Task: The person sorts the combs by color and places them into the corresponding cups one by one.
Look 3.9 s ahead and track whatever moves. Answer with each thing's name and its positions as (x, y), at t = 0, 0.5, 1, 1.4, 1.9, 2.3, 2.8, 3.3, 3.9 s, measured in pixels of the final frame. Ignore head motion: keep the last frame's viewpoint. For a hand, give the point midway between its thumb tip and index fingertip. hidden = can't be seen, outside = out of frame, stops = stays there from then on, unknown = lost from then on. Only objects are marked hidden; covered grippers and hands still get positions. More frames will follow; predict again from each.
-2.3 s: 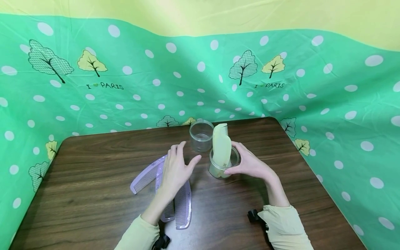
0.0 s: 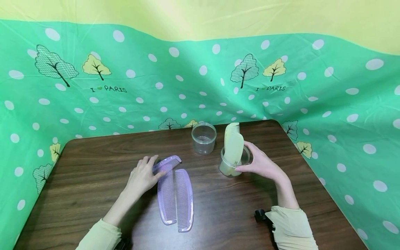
purple comb: (159, 167) (158, 168) (158, 167) (157, 168) (155, 167) (154, 167) (152, 167) (149, 167) (146, 165)
right hand: (244, 156) (246, 154) (248, 152) (249, 151) (261, 137) (260, 123) (222, 122) (208, 124) (210, 128)

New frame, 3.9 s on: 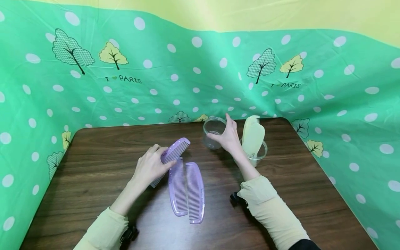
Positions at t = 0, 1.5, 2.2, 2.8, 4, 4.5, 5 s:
clear plastic cup: (215, 133) (211, 144) (212, 153) (213, 156) (214, 161) stops
purple comb: (170, 158) (177, 147) (186, 139) (198, 134) (216, 143) (217, 144) (218, 147)
left hand: (177, 156) (185, 144) (193, 135) (205, 129) (224, 140) (225, 142) (225, 147)
right hand: (223, 123) (218, 139) (219, 148) (221, 153) (222, 156) stops

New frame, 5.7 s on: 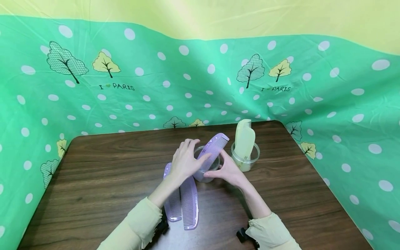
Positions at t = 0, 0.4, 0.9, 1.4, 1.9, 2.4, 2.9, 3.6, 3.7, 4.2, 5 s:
purple comb: (173, 198) (173, 198) (173, 198) (173, 198) (173, 198) (173, 193) (174, 192) (174, 191) (173, 191) (172, 191) (176, 175)
left hand: (211, 147) (196, 147) (178, 153) (172, 161) (174, 172) (176, 178) (175, 179) (175, 178) (175, 178) (174, 178) (173, 161)

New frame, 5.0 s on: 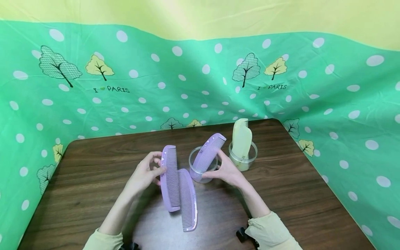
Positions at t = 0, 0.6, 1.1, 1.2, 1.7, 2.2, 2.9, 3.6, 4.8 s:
purple comb: (170, 178) (175, 160) (187, 142) (190, 139) (200, 134) (200, 137) (200, 143) (200, 148) (201, 153)
left hand: (170, 163) (174, 146) (186, 127) (189, 124) (200, 120) (200, 125) (201, 131) (201, 136) (195, 142)

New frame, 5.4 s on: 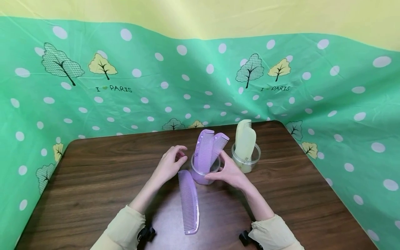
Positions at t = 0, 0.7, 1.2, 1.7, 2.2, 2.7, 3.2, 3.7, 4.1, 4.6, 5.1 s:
purple comb: (189, 201) (189, 201) (189, 201) (189, 200) (189, 200) (189, 202) (189, 200) (187, 195) (185, 192) (183, 186) (183, 175)
left hand: (192, 154) (191, 165) (192, 174) (191, 177) (190, 180) (190, 181) (190, 179) (188, 174) (187, 169) (184, 164) (183, 152)

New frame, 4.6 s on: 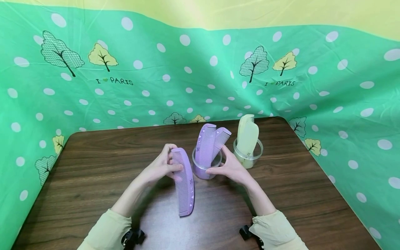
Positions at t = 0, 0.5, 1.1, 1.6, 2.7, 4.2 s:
purple comb: (184, 181) (185, 170) (192, 150) (196, 135) (201, 137) (203, 148)
left hand: (186, 159) (184, 146) (192, 127) (194, 112) (198, 119) (202, 134)

